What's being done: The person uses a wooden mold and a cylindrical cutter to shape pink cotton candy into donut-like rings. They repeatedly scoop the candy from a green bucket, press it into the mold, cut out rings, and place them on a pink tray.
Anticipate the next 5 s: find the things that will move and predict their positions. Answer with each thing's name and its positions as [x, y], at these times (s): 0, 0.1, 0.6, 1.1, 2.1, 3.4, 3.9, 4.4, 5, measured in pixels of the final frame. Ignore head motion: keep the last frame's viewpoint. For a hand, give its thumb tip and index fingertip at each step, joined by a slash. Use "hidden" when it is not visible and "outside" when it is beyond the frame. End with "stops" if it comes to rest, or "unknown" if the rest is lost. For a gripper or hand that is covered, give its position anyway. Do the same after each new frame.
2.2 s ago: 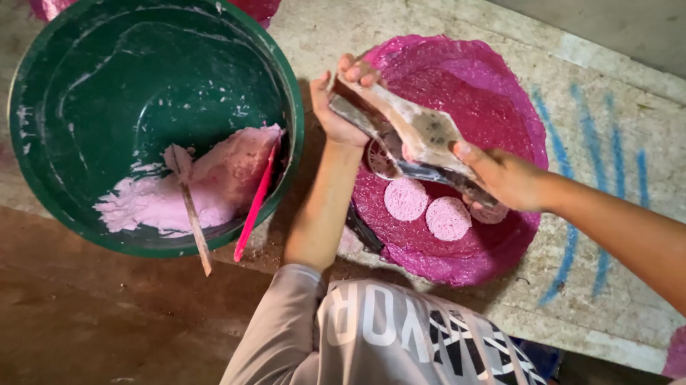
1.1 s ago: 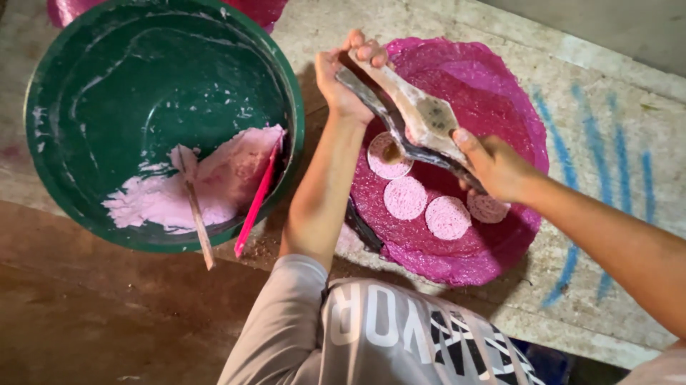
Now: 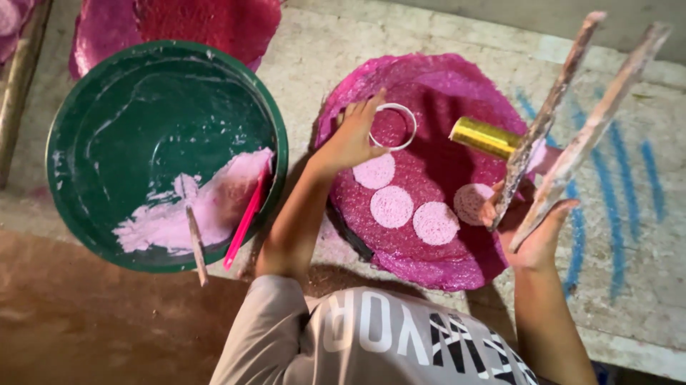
wooden dough press with brass cylinder: [541, 155] [538, 154] [436, 138] [397, 116] [468, 45] [36, 217] outside [8, 172] [27, 182]
white ring mold: [392, 126] [389, 125] [378, 110] stops
wooden spatula stick: [195, 235] [195, 235] [195, 235] [195, 235] [195, 235] [195, 235] [168, 173] [184, 179] [86, 173]
left hand: [385, 155]/[381, 93] [389, 147]/[386, 88] [338, 52]/[378, 52] [299, 64]/[324, 72] [388, 17]/outside [56, 259]/[93, 239] [31, 185]/[16, 172] [54, 183]/[18, 159] [34, 200]/outside
right hand: [584, 202]/[506, 196] [582, 205]/[505, 190] [477, 139]/[470, 182] [432, 117]/[456, 157] [530, 50]/[530, 91] [74, 133]/outside [193, 186]/[202, 170] [204, 194]/[207, 184] [127, 184]/[112, 172]

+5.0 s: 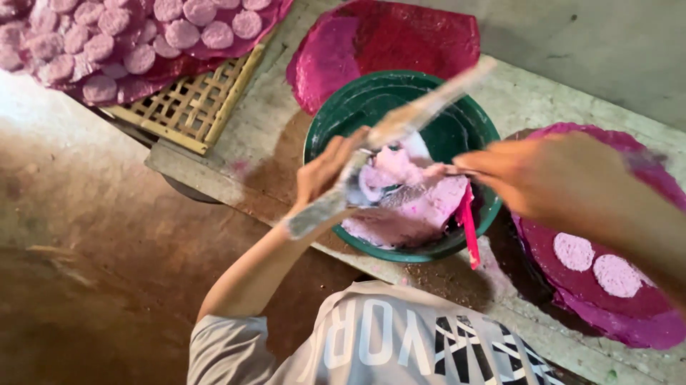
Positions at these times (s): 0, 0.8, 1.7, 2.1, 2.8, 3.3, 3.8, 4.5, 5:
wooden dough press with brass cylinder: [377, 166] [382, 167] [374, 138] [326, 117] [341, 107] [324, 104] [530, 209] [628, 307] outside
wooden spatula stick: [450, 171] [497, 202] [514, 177] [466, 154] [404, 184] [442, 163] [426, 194] [406, 234] [406, 234]
round pink mesh tray: [606, 235] [606, 235] [606, 235] [606, 235] [606, 235] [606, 235] [606, 235] [606, 235] [574, 220]
left hand: [368, 181]/[359, 132] [390, 183]/[376, 140] [378, 155]/[359, 102] [348, 127]/[328, 98] [355, 120]/[338, 94] [342, 119]/[326, 97] [474, 249]/[495, 228] [593, 326]/[610, 300] [536, 157]/[519, 131]
right hand: [494, 187]/[458, 175] [462, 222]/[447, 193] [479, 189]/[450, 158] [486, 179]/[471, 144] [414, 202]/[408, 175] [455, 184]/[435, 168] [684, 174]/[601, 93] outside outside/[653, 299]

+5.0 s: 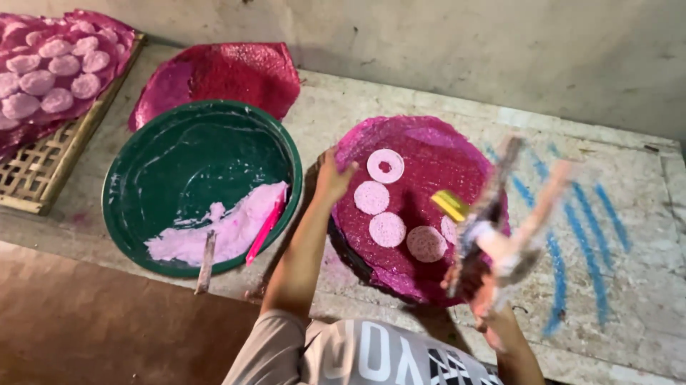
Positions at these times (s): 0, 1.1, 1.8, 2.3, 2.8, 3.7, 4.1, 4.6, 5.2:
wooden dough press with brass cylinder: [488, 237] [421, 241] [420, 230] [431, 229] [532, 236] [458, 221] [429, 203] [433, 190] [437, 187]
white ring mold: [385, 166] [385, 166] [385, 166] [385, 166] [394, 243] [419, 205] stops
left hand: [356, 160]/[336, 141] [358, 199]/[362, 166] [364, 163]/[378, 167] [374, 169]/[399, 165] [384, 260]/[399, 212] [397, 145]/[425, 149] [371, 146]/[384, 154] [386, 138]/[394, 145] [387, 139]/[396, 142]
right hand: [479, 312]/[458, 264] [478, 267]/[426, 278] [461, 251]/[450, 284] [481, 257]/[443, 276] [577, 292]/[497, 261] [499, 235]/[477, 264] [462, 212]/[464, 255] [462, 203]/[463, 223] [464, 198]/[469, 228]

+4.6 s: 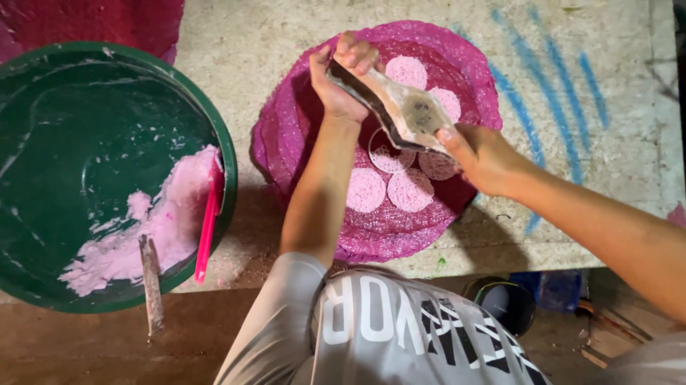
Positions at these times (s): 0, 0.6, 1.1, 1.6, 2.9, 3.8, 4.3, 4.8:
wooden dough press with brass cylinder: [405, 115] [410, 107] [406, 106] [529, 159] [327, 346] outside outside outside
white ring mold: [392, 151] [392, 151] [392, 151] [390, 152] [330, 140] stops
wooden spatula stick: [150, 273] [150, 273] [150, 273] [150, 273] [150, 273] [120, 242] [104, 227] [128, 240]
left hand: [327, 44]/[341, 57] [329, 41]/[344, 47] [321, 38]/[362, 37] [386, 179]/[388, 115] [316, 351]/[330, 323] [38, 375]/[91, 338] outside outside
right hand: [445, 130]/[445, 147] [447, 122]/[453, 153] [453, 136]/[436, 149] [549, 216]/[499, 182] [388, 363]/[353, 291] [7, 231]/outside [142, 251]/[136, 217] [166, 248]/[134, 240]

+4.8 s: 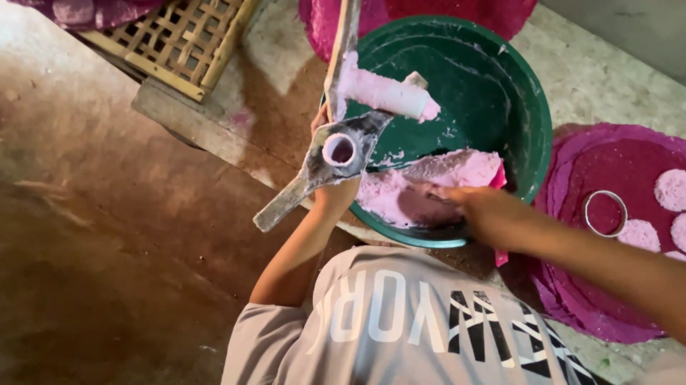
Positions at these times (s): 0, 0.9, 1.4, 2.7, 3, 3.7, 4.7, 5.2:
wooden dough press with brass cylinder: [341, 134] [339, 127] [337, 129] [416, 136] [422, 157] [414, 140] [410, 153] [418, 139]
wooden spatula stick: [434, 195] [422, 205] [429, 171] [525, 150] [541, 201] [568, 196] [533, 197] [527, 188]
left hand: [363, 137]/[342, 117] [369, 131]/[342, 98] [365, 132]/[336, 100] [403, 153]/[407, 106] [428, 173]/[432, 140] [427, 157]/[419, 113] [414, 179]/[426, 137] [429, 161]/[441, 105]
right hand: [469, 217]/[435, 197] [447, 225]/[417, 193] [459, 186]/[443, 171] [568, 170]/[540, 144] [491, 199]/[469, 177] [529, 210]/[505, 183] [471, 193]/[462, 165] [478, 186]/[474, 164]

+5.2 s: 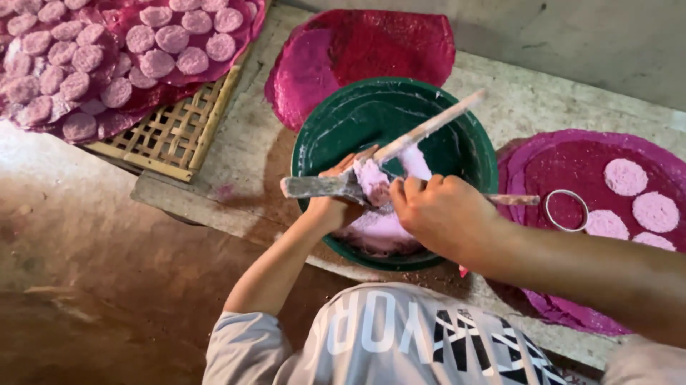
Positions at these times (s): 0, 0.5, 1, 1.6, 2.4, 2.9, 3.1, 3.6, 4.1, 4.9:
wooden dough press with brass cylinder: [367, 176] [332, 131] [323, 119] [291, 112] [582, 303] [603, 247] [675, 243] [684, 248] [655, 251] [607, 216]
wooden spatula stick: [456, 198] [386, 189] [385, 185] [399, 189] [398, 203] stops
round pink mesh tray: [595, 230] [595, 230] [595, 230] [595, 230] [595, 230] [595, 230] [562, 223] [573, 227] [595, 207] [595, 207]
left hand: [380, 192]/[378, 146] [341, 141]/[321, 112] [334, 132]/[323, 107] [316, 155]/[305, 135] [553, 310]/[551, 283] [590, 263]/[592, 234] [507, 184]/[489, 158] [510, 249]/[480, 216] [593, 188]/[647, 156] [536, 152]/[554, 149]
right hand: [417, 204]/[410, 187] [397, 209]/[389, 182] [397, 203]/[392, 177] [419, 201]/[405, 176] [645, 327]/[649, 286] [677, 319]/[606, 271] outside/[632, 271] outside/[647, 277] outside/[647, 308] [660, 241]/[614, 263]

